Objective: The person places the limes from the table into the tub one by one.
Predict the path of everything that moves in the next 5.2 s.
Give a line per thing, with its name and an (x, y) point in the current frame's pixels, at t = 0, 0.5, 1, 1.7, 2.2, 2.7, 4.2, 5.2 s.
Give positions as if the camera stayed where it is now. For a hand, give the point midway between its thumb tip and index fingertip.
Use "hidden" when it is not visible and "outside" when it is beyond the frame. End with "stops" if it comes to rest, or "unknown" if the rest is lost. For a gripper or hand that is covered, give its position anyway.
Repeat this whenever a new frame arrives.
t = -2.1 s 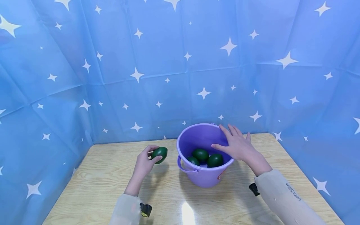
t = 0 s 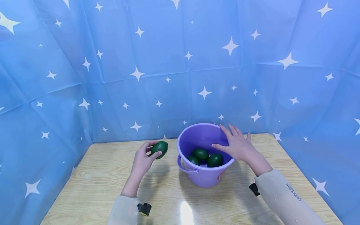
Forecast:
dark green lime: (159, 149) (159, 149) (160, 148) (161, 147) (162, 146) (164, 145) (169, 144) (174, 143)
left hand: (164, 147) (164, 147) (164, 146) (165, 145) (166, 144) (168, 143) (174, 142) (179, 142)

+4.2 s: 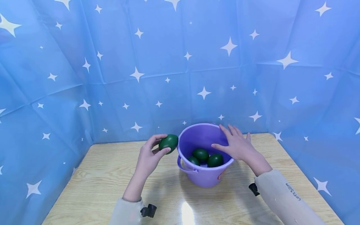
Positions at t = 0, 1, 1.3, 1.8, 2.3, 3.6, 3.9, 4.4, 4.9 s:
dark green lime: (168, 144) (173, 143) (176, 143) (179, 143) (183, 142) (190, 141) (192, 141) stops
left hand: (173, 142) (178, 142) (180, 142) (184, 142) (188, 141) (195, 141) (197, 140) stops

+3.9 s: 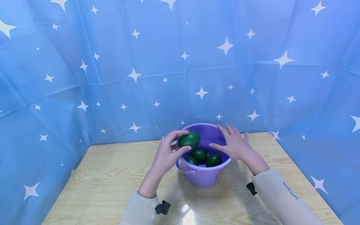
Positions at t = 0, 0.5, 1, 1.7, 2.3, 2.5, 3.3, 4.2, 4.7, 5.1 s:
left hand: (194, 140) (196, 141) (197, 141) (197, 141) (193, 139) (192, 139) (185, 140) (178, 141) (174, 141) (171, 141)

